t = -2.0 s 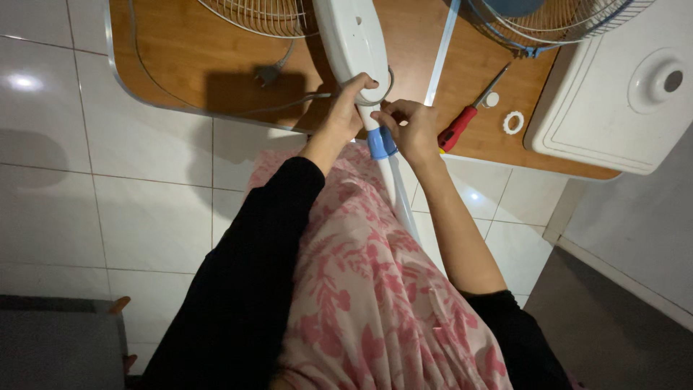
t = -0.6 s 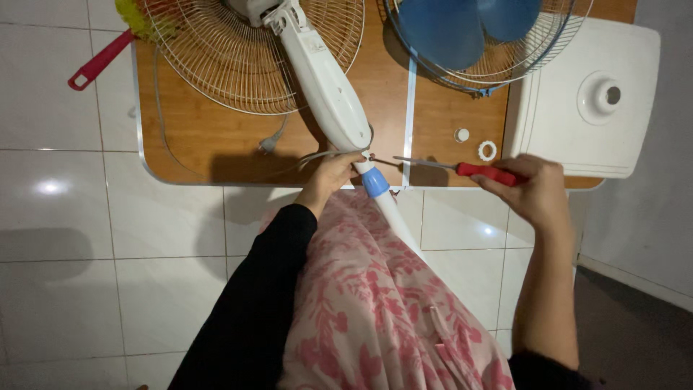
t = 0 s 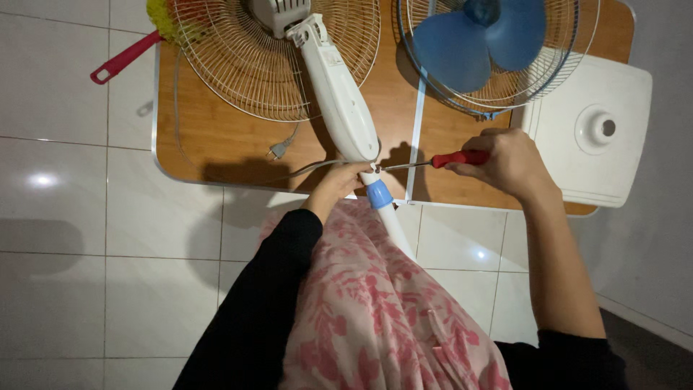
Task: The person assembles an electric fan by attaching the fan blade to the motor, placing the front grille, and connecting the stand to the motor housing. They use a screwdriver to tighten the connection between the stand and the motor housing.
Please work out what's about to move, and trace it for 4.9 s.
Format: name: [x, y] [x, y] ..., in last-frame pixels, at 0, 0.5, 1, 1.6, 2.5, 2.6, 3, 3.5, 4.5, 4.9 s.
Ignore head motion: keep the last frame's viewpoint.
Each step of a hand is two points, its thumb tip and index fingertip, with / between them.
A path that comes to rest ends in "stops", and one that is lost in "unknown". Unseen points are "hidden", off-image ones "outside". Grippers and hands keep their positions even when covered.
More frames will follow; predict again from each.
red-handled screwdriver: [443, 161] [438, 160] [441, 162] [437, 156] [435, 154] [434, 155] [432, 156] [429, 157] [427, 154] [423, 147]
left hand: [370, 168]/[355, 144] [370, 166]/[360, 144] [371, 166]/[357, 143] [367, 167]/[365, 146] [366, 164]/[357, 142] [364, 166]/[357, 143] [363, 166]/[355, 145] [364, 165]/[359, 145] [363, 171]/[357, 148] [367, 164]/[369, 152]
right hand: [454, 170]/[467, 155] [452, 168]/[464, 153] [453, 170]/[466, 153] [446, 155]/[464, 145] [449, 133]/[466, 136] [460, 158]/[469, 126] [454, 148]/[465, 139] [461, 159]/[470, 132] [449, 144]/[460, 133] [444, 119]/[462, 128]

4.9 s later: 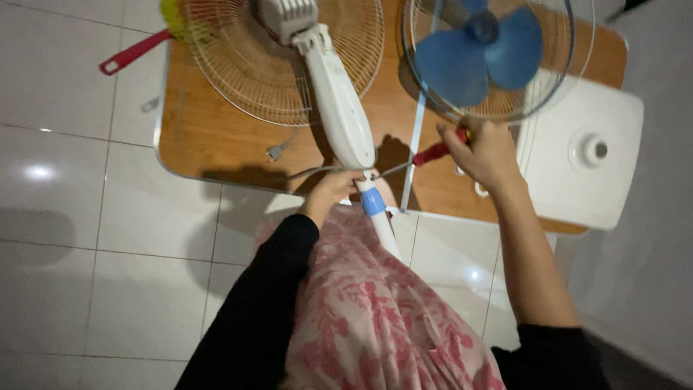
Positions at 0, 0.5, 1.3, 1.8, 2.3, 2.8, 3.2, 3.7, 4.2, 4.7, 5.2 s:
red-handled screwdriver: [423, 157] [413, 131] [408, 144] [406, 145] [409, 148] [411, 145] [406, 142] [417, 146] [406, 144] [398, 120] [398, 116]
white fan motor housing with rear grille: [334, 92] [309, 65] [303, 73] [309, 85] [312, 92] [317, 92] [320, 92] [316, 93] [295, 88] stops
left hand: [366, 175]/[368, 163] [357, 151]/[361, 142] [361, 156]/[351, 141] [350, 166]/[345, 153] [348, 171]/[347, 159] [349, 171]/[348, 160] [351, 173]/[349, 162] [350, 171]/[350, 163] [345, 165]/[346, 160] [335, 162]/[338, 158] [338, 163]/[341, 166]
right hand: [444, 133]/[460, 143] [448, 115]/[449, 98] [440, 135]/[442, 108] [428, 117]/[441, 119] [433, 114]/[444, 124] [441, 142]/[450, 123] [442, 112]/[448, 104] [446, 128]/[453, 127] [424, 128]/[442, 137] [429, 115]/[427, 100] [423, 109]/[422, 84]

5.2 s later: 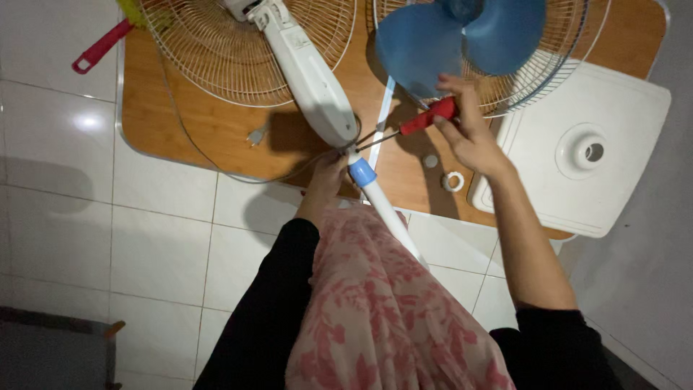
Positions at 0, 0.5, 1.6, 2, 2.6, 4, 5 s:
red-handled screwdriver: [410, 127] [413, 130] [406, 136] [408, 142] [411, 138] [400, 135] [426, 142]
left hand: [348, 154]/[351, 157] [355, 159]/[357, 163] [362, 160]/[361, 153] [360, 162]/[360, 157] [361, 161]/[361, 153] [363, 159]/[363, 150] [335, 169]/[331, 161]
right hand: [439, 120]/[440, 92] [445, 116]/[447, 105] [410, 117]/[448, 99] [441, 147]/[447, 131] [428, 126]/[449, 103] [417, 129]/[438, 118] [427, 166]/[441, 158]

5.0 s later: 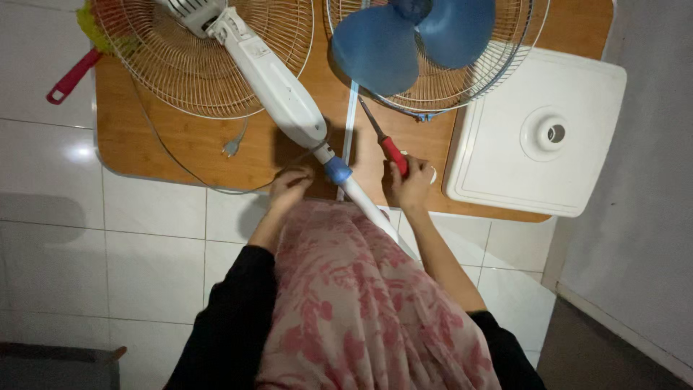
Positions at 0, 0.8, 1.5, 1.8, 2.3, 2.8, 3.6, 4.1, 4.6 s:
red-handled screwdriver: [384, 142] [368, 145] stops
white fan motor housing with rear grille: [269, 78] [286, 96] [274, 80] [270, 86] [266, 82] [269, 91] [275, 92] [272, 93] [266, 93]
white stand pole with blue collar: [366, 206] [372, 223] [369, 215] [361, 226] [361, 225] [365, 224] [367, 227] [365, 228] [353, 234]
left hand: [310, 178]/[306, 171] [277, 107]/[290, 102] [282, 96]/[291, 94] [273, 100]/[282, 90] [272, 97]/[284, 95] [284, 94]/[285, 98] [283, 94]/[289, 100] [285, 92]/[281, 94] [274, 95]/[280, 96]
right hand: [395, 166]/[407, 157] [340, 206]/[337, 193] [345, 198]/[354, 189] [332, 215]/[331, 206] [334, 218]/[337, 201] [341, 212]/[351, 196] [341, 214]/[353, 202] [347, 215]/[354, 203] [334, 222]/[329, 215]

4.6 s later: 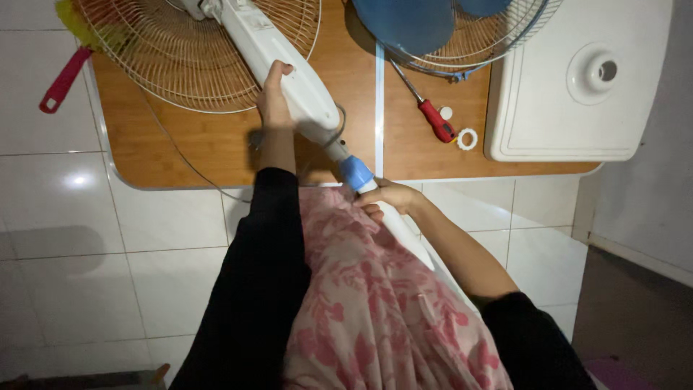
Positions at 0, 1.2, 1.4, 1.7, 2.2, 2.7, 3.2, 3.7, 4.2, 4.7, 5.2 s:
red-handled screwdriver: [426, 106] [426, 106] [426, 106] [426, 106] [426, 106] [426, 106] [426, 106] [426, 106] [431, 99] [426, 133] [388, 141]
white fan motor housing with rear grille: [276, 63] [284, 54] [288, 57] [288, 55] [283, 54] [291, 68] [298, 54] [295, 55] [283, 64] stops
white stand pole with blue collar: [386, 210] [399, 202] [394, 210] [403, 202] [395, 207] [391, 222] [409, 200] [400, 207] [380, 216] stops
left hand: [287, 65]/[291, 66] [294, 49]/[294, 54] [300, 56]/[301, 63] [295, 49]/[292, 54] [291, 53]/[287, 62] [300, 68]/[301, 70] [310, 43]/[299, 56] [297, 49]/[298, 56] [295, 65]/[293, 63] [300, 67]/[298, 67] [300, 69]/[301, 69]
right hand: [369, 200]/[361, 194] [376, 191]/[391, 177] [365, 205]/[369, 196] [385, 196]/[396, 182] [378, 200]/[372, 191] [363, 221]/[364, 216] [388, 184]/[404, 170] [377, 204]/[381, 188] [433, 125]/[454, 108] [475, 143]/[474, 124] [450, 138]/[438, 116]

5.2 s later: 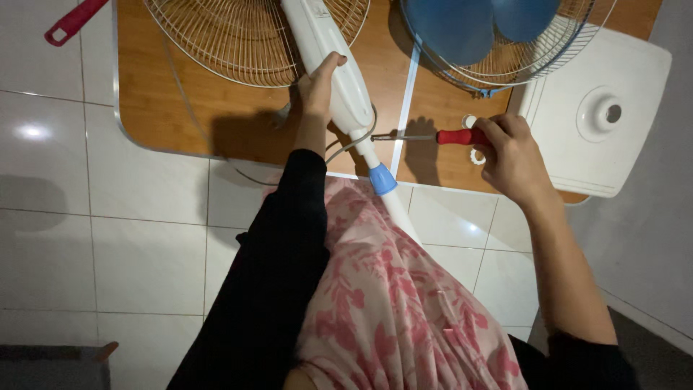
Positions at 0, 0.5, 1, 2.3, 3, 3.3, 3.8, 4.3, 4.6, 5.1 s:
red-handled screwdriver: [444, 136] [439, 120] [443, 117] [440, 125] [444, 115] [439, 111] [441, 124] [464, 105] [468, 119] [459, 149]
left hand: [341, 57]/[337, 58] [342, 60]/[338, 62] [342, 61]/[338, 68] [335, 65]/[329, 69] [328, 64]/[331, 68] [333, 66]/[333, 69] [332, 67]/[328, 70] [336, 65]/[335, 66] stops
right hand: [480, 148]/[474, 125] [486, 119]/[470, 107] [465, 92]/[470, 96] [532, 91]/[496, 105] [502, 78]/[482, 92] [491, 66]/[472, 100] [507, 87]/[484, 102] [540, 51]/[516, 76] [441, 118]/[443, 119] [500, 152]/[499, 151]

